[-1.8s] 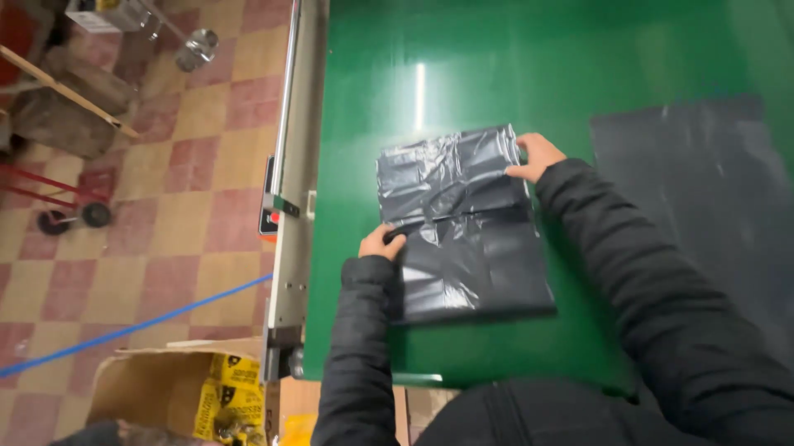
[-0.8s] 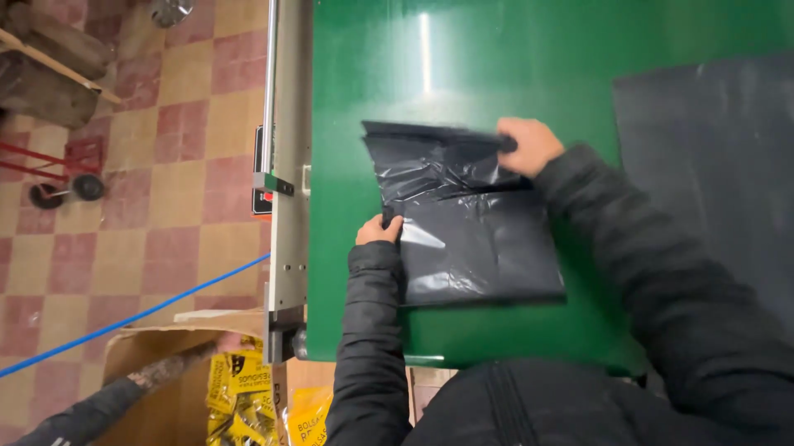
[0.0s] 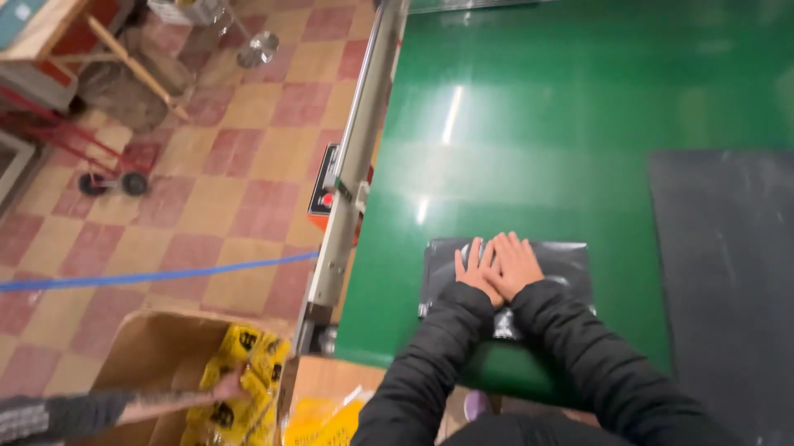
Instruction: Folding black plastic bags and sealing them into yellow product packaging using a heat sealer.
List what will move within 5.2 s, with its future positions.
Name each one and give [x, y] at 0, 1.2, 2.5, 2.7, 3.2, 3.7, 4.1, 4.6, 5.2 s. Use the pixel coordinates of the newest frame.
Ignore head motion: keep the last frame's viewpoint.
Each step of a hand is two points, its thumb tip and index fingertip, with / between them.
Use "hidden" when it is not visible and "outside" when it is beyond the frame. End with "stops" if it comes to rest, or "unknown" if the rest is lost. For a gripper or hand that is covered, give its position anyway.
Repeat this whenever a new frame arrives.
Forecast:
stack of black plastic bags: [509, 285] [567, 310] [529, 302] stops
stack of black plastic bags: [729, 285] [729, 285] [681, 252] [655, 246] [654, 258] [658, 292] [690, 283] [672, 328] [756, 330]
left hand: [509, 274]/[501, 237] [507, 272]/[510, 281] [689, 274]/[684, 272] [653, 257]/[645, 251] [655, 252]/[640, 256] [623, 246]/[626, 248] [716, 338]/[726, 306] [683, 261]/[676, 297] outside/[776, 289]
right hand: [486, 267]/[496, 234] [592, 351]/[586, 334] outside outside [779, 173]/[785, 176] outside [792, 349]/[773, 310] [779, 379]/[771, 389] [791, 306]/outside

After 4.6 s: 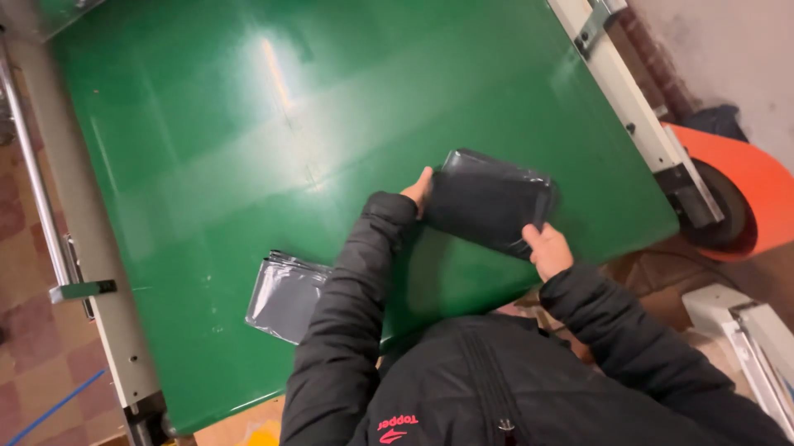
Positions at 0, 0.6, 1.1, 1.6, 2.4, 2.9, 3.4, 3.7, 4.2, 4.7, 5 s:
stack of black plastic bags: [290, 297] [290, 297] [290, 297] [290, 297] [290, 297] [290, 297] [290, 297] [290, 297] [309, 305] [291, 317] [350, 271]
stack of black plastic bags: [489, 202] [488, 212] [475, 206] [465, 202] [500, 269] [451, 293] [444, 279] [463, 303] hidden hidden hidden
yellow printed packaging pouch: hidden hidden outside outside [400, 175] [398, 188] [398, 189] [437, 246] [420, 219] stops
left hand: [431, 169]/[444, 200] [450, 214]/[431, 206] outside [254, 444]/outside [438, 225]/[431, 221] [440, 239]/[436, 235] [383, 257]/[374, 254] [416, 306]/[407, 307] [268, 293]/[236, 284] [216, 389]/[208, 395] [279, 445]/outside
right hand: [522, 234]/[526, 242] [481, 190]/[491, 162] unknown

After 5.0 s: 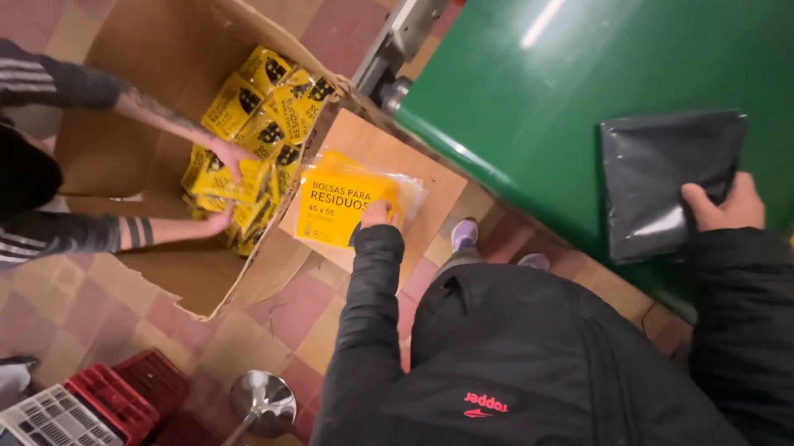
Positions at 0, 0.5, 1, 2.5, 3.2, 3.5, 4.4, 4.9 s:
stack of black plastic bags: [670, 183] [675, 186] [675, 250] [585, 218] [583, 239] hidden hidden hidden
yellow printed packaging pouch: [350, 208] [350, 216] [622, 77] [710, 88] [630, 173] [750, 215] outside outside
left hand: [397, 206]/[390, 200] [372, 203]/[370, 202] [646, 140]/[641, 133] [658, 167]/[667, 156] [548, 213]/[548, 207] [666, 177]/[668, 169] outside outside
right hand: [686, 186]/[716, 182] [693, 195]/[712, 191] [725, 272]/[735, 253] [645, 200]/[663, 192] [664, 248]/[654, 253] outside outside outside

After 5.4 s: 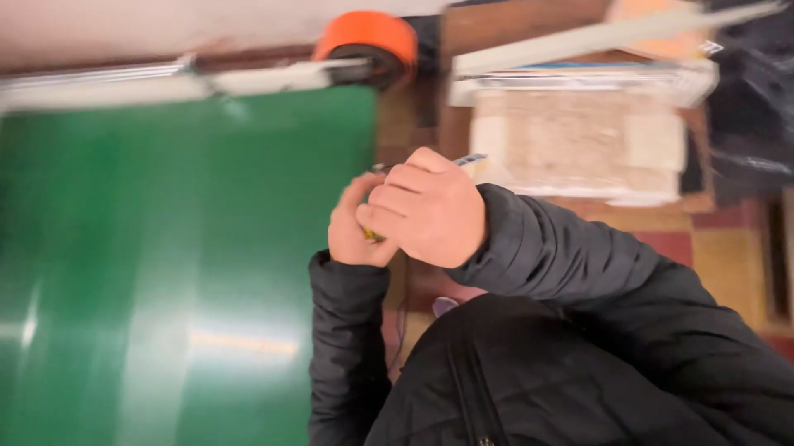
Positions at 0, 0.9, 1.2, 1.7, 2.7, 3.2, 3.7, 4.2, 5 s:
yellow printed packaging pouch: hidden [610, 160] [617, 151] [609, 146] [632, 130] stops
yellow printed packaging pouch: [376, 229] [559, 145] [541, 140] [535, 132] [540, 113] stops
white heat sealer with lever arm: [595, 43] [595, 43] [595, 43] [595, 43] [610, 35] [577, 69] [558, 69] [554, 73] [551, 75]
left hand: [411, 219]/[386, 178] [527, 110]/[516, 123] [504, 99]/[495, 114] [499, 87]/[488, 100] [633, 124]/[617, 82] [648, 118]/[634, 77] [573, 102]/[551, 77] [575, 104]/[536, 78] [572, 110]/[531, 87]
right hand: [385, 225]/[370, 211] [641, 121]/[641, 121] [669, 109]/[669, 107] [665, 97]/[668, 97] outside [635, 47]/[649, 41] [633, 53]/[643, 41] stops

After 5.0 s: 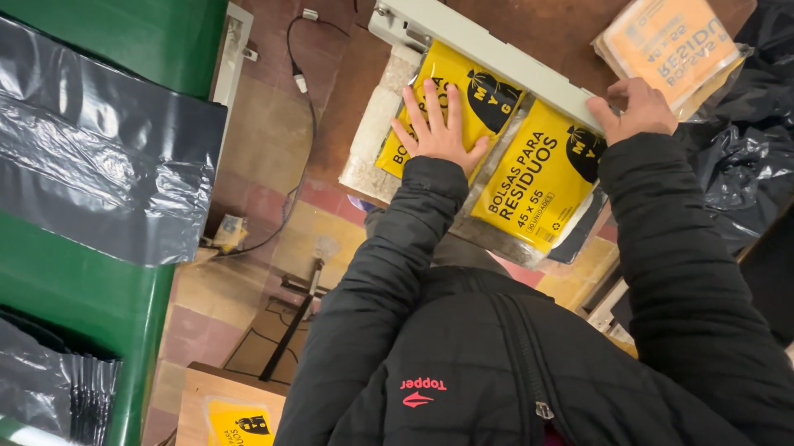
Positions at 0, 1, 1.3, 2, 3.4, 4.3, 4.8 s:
yellow printed packaging pouch: [541, 177] [541, 177] [541, 177] [541, 177] [532, 214] outside outside
yellow printed packaging pouch: [447, 116] [447, 116] [447, 116] [459, 122] [382, 175] outside outside
white heat sealer with lever arm: [502, 58] [507, 59] [508, 57] [512, 50] [556, 79] hidden hidden
left hand: [484, 138]/[450, 84] [479, 141]/[446, 90] [476, 143]/[444, 92] [462, 155]/[424, 106] [358, 190]/[355, 183] outside outside
right hand: [595, 105]/[615, 93] [598, 103]/[617, 91] [598, 102]/[617, 90] [602, 92]/[623, 85] [567, 207]/[559, 175] outside [255, 375]/[258, 368]

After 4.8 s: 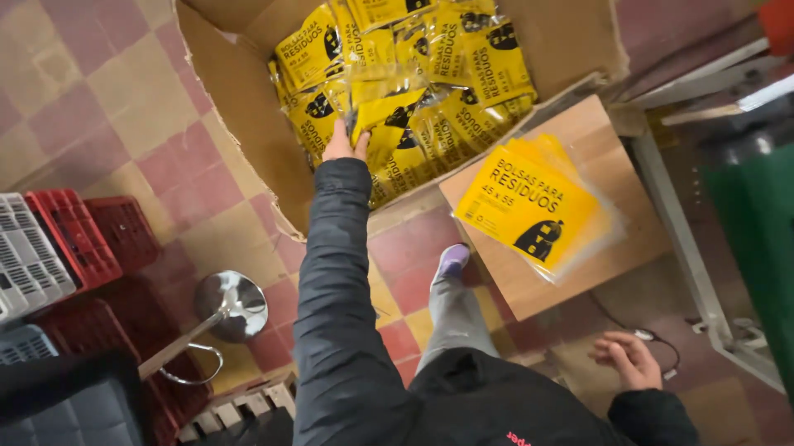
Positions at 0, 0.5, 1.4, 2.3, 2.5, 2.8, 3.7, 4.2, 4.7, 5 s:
left hand: [369, 135]/[349, 124] [419, 145]/[417, 138] outside outside outside outside outside outside outside outside
right hand: [615, 344]/[608, 333] [694, 375]/[693, 370] outside outside outside outside outside outside outside outside

